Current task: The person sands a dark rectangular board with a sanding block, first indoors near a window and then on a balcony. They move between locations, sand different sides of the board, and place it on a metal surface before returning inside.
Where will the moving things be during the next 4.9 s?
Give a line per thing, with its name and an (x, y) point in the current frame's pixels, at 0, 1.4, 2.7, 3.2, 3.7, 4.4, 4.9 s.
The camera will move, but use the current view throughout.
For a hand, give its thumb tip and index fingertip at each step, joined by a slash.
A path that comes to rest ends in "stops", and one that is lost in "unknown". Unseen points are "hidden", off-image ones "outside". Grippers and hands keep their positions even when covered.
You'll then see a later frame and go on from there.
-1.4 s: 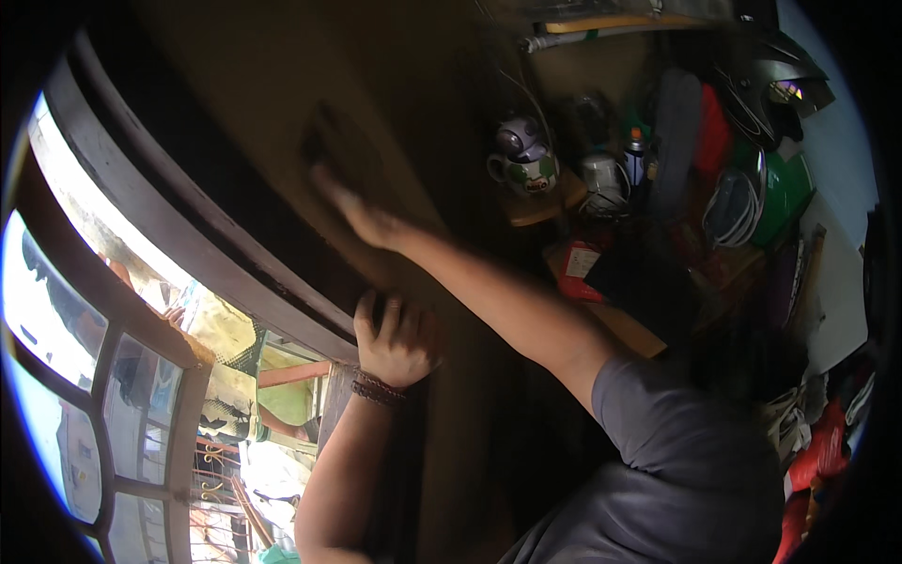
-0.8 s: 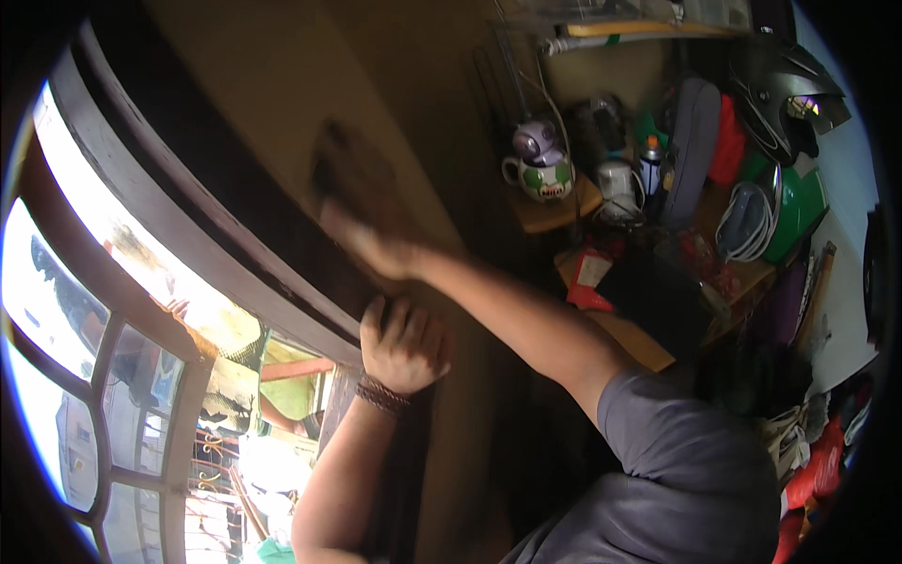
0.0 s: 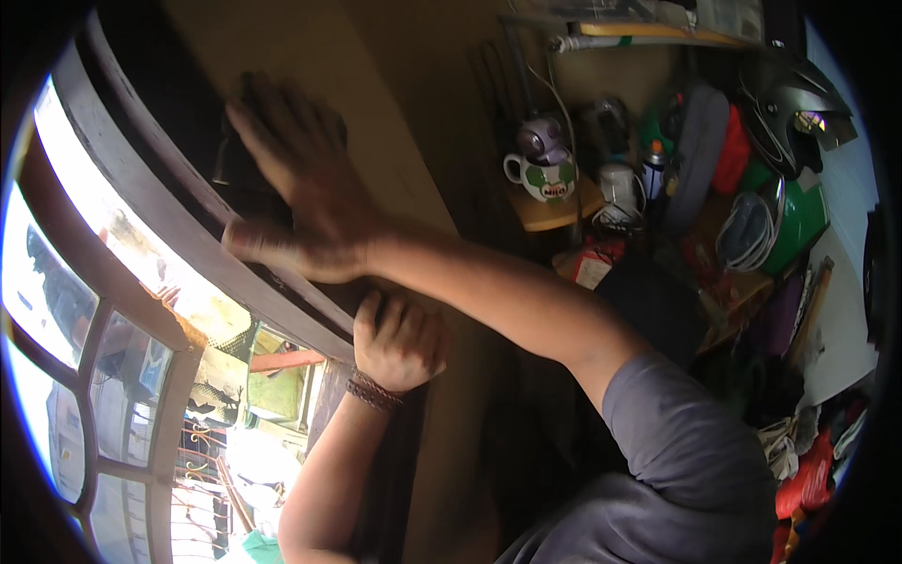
small worn sandpaper piece: (242, 158) (302, 116) (377, 178) (280, 71) (331, 16) outside (194, 28)
right hand: (259, 156)/(300, 77) (277, 172)/(312, 85) (365, 205)/(379, 128) (277, 96)/(301, 34) (272, 2)/outside outside (175, 35)/outside

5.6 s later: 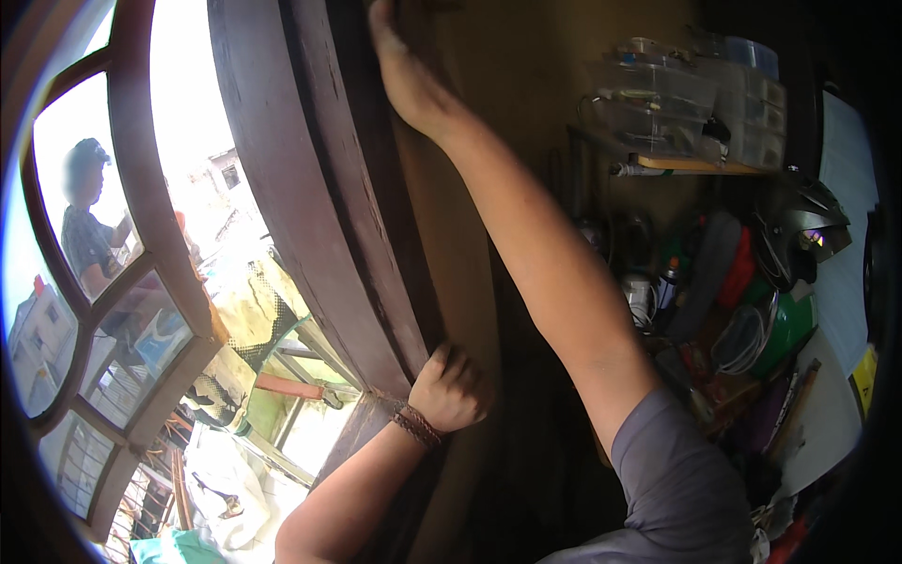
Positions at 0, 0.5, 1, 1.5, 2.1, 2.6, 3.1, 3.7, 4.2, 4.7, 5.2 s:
small worn sandpaper piece: (369, 26) (396, 32) (376, 199) (437, 237) hidden hidden hidden hidden hidden hidden hidden
left hand: (482, 388)/(477, 375) (480, 389)/(476, 380) (474, 389)/(466, 382) (476, 387)/(469, 376) (494, 384)/(489, 367) (504, 386)/(498, 359) (507, 384)/(502, 354) (505, 382)/(497, 355) (519, 376)/(508, 351) stops
right hand: (335, 28)/outside (368, 58)/(380, 37) (373, 226)/(400, 133) (410, 269)/(444, 212) (488, 264)/(452, 280) (501, 287)/(468, 297) (500, 296)/(469, 303) (497, 301)/(469, 306) (510, 318)/(485, 319) (520, 335)/(497, 333) (521, 340)/(500, 335)

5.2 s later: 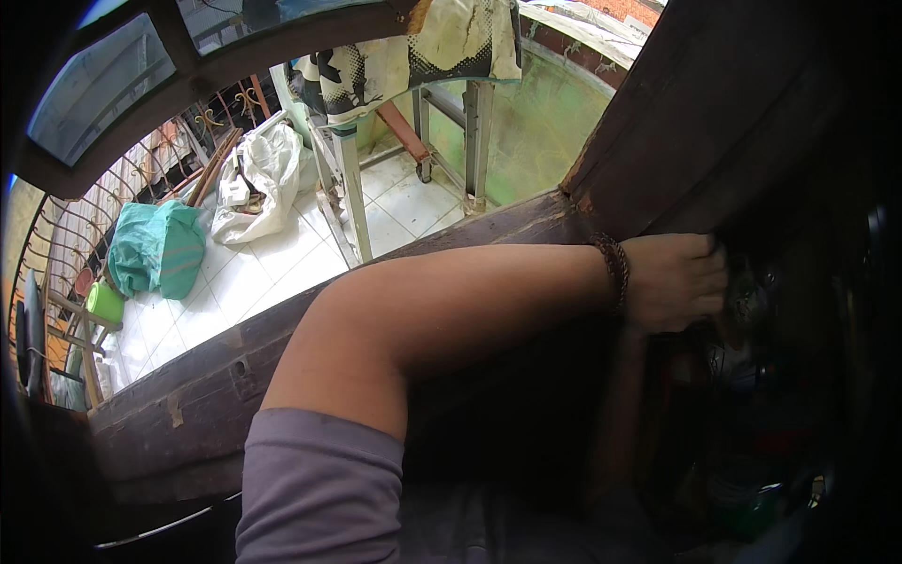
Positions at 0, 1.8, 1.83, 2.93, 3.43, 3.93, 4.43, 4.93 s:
small worn sandpaper piece: hidden hidden hidden (581, 239) (577, 286) (580, 277) hidden hidden
left hand: (687, 316)/(705, 292) (660, 288)/(660, 277) (661, 285)/(659, 275) (665, 268)/(647, 271) (670, 280)/(657, 281) (657, 286)/(644, 283) (641, 306)/(646, 286) (652, 286)/(655, 268)
right hand: (681, 286)/(663, 262) (623, 255)/(639, 240) (618, 254)/(636, 239) (606, 259)/(621, 250) (590, 281)/(590, 281) (592, 279)/(609, 274) (600, 302)/(598, 287) (579, 327)/(594, 307)

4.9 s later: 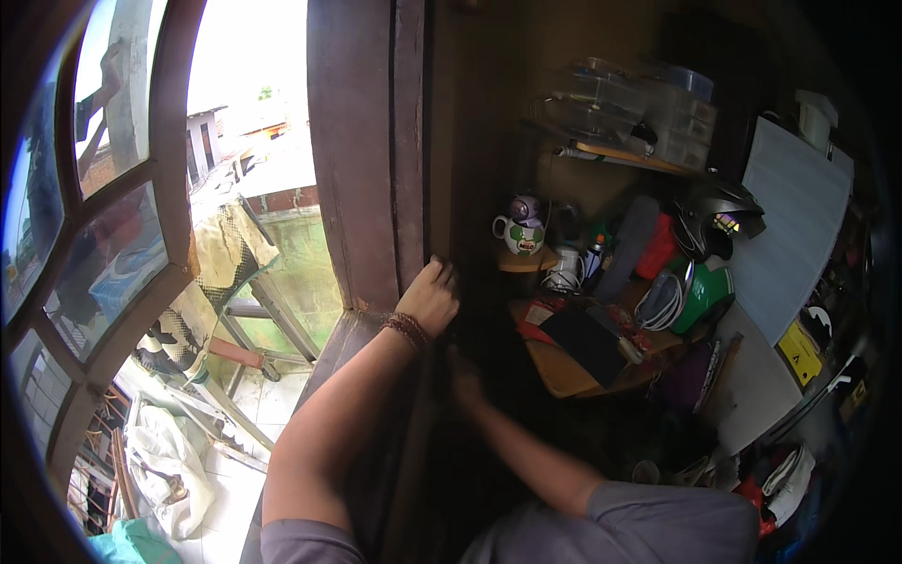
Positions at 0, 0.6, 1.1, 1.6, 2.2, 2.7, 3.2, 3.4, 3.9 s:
small worn sandpaper piece: hidden (432, 369) (411, 378) (419, 374) (425, 347) (416, 383) (540, 331) (563, 346) (563, 346)
left hand: (447, 303)/(440, 291) (448, 286)/(445, 272) (428, 296)/(429, 286) (442, 282)/(425, 286) (441, 278)/(432, 277) (424, 280)/(415, 283) (427, 280)/(419, 280) (422, 283)/(415, 282) (559, 343)/(550, 302)
right hand: (448, 368)/(445, 348) (434, 377)/(433, 369) (425, 383)/(409, 391) (426, 359)/(427, 359) (431, 338)/(439, 334) (425, 377)/(427, 378) (571, 307)/(568, 319) (613, 317)/(620, 314) (601, 348)/(611, 338)

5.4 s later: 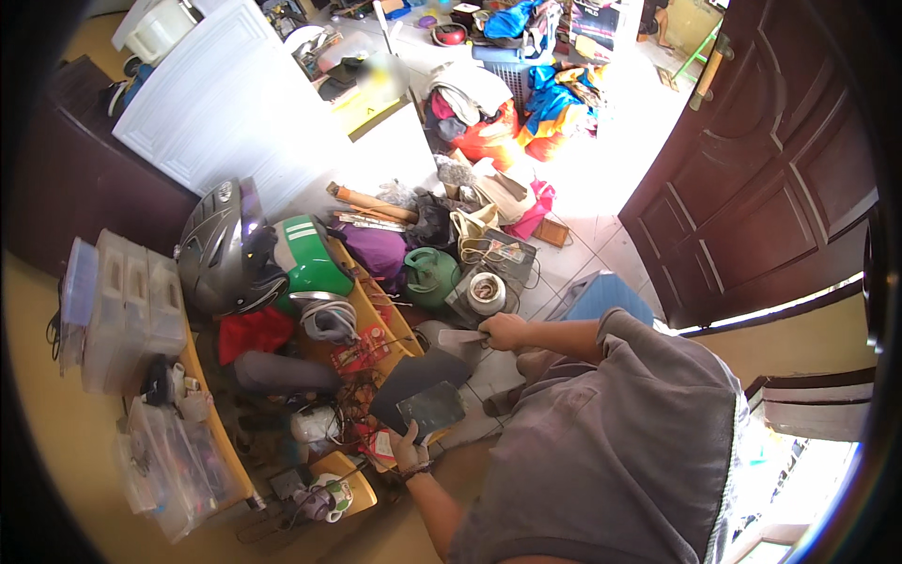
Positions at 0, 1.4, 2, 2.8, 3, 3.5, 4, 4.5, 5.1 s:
small worn sandpaper piece: (431, 410) (584, 235) (586, 129) hidden hidden hidden (748, 96) (786, 140) (818, 177)
large black sandpaper sheet: (414, 385) (585, 176) (604, 74) (637, 44) (646, 36) (661, 60) (762, 98) (798, 142) (829, 178)
metal putty knife: (465, 340) (635, 153) (632, 66) (676, 62) (672, 23) (715, 58) (763, 106) (799, 157) (826, 193)
left hand: (416, 423)/(393, 409) (553, 224)/(565, 216) (577, 122)/(590, 124) (636, 45)/(640, 50) (652, 34)/(657, 43) (664, 55)/(666, 66) (759, 95)/(761, 106) (794, 141)/(795, 150) (826, 178)/(826, 187)
right hand: (484, 346)/(484, 338) (620, 179)/(626, 161) (620, 82)/(621, 85) (674, 58)/(677, 78) (670, 28)/(667, 42) (711, 61)/(709, 71) (761, 103)/(754, 117) (798, 155)/(791, 166) (824, 189)/(824, 209)

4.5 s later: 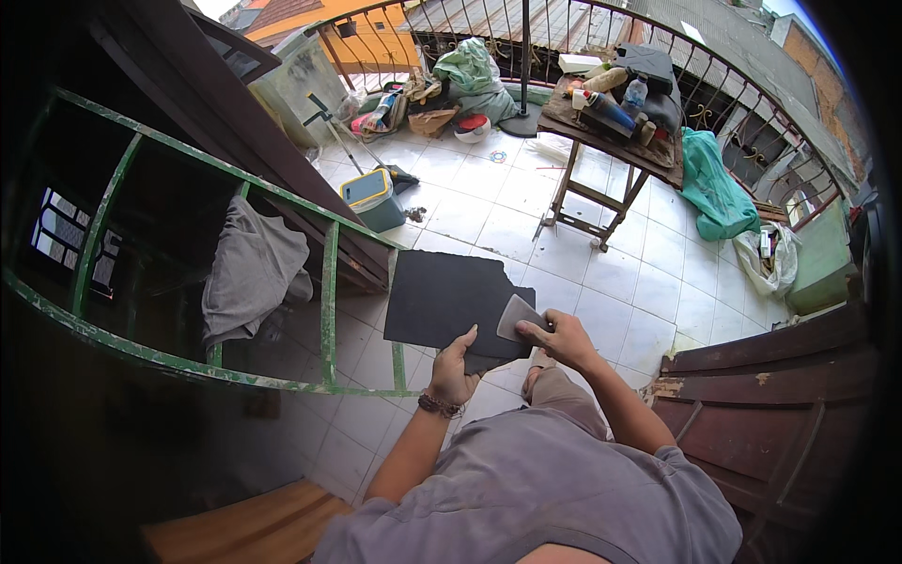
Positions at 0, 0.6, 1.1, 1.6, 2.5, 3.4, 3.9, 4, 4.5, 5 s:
small worn sandpaper piece: (483, 362) (512, 217) (492, 159) (480, 158) (480, 168) hidden hidden hidden hidden hidden
large black sandpaper sheet: (454, 303) (485, 169) (456, 122) (433, 128) (434, 142) (424, 155) (423, 158) (423, 160) (419, 151) (439, 147)
metal putty knife: (524, 320) (550, 206) (517, 145) (490, 117) (493, 144) (486, 168) (478, 169) (474, 155) (479, 150) (494, 137)
left hand: (469, 327)/(490, 321) (497, 183)/(513, 181) (473, 133)/(484, 130) (453, 136)/(459, 135) (457, 150)/(462, 146) (444, 162)/(450, 160) (439, 166)/(443, 163) (436, 168)/(442, 166) (434, 162)/(441, 163) (456, 180)/(459, 164)
right hand: (517, 322)/(537, 335) (546, 207)/(560, 197) (512, 141)/(530, 143) (485, 119)/(506, 130) (488, 140)/(516, 158) (479, 168)/(514, 178) (473, 164)/(504, 178) (467, 151)/(499, 174) (475, 143)/(501, 169) (491, 130)/(511, 155)

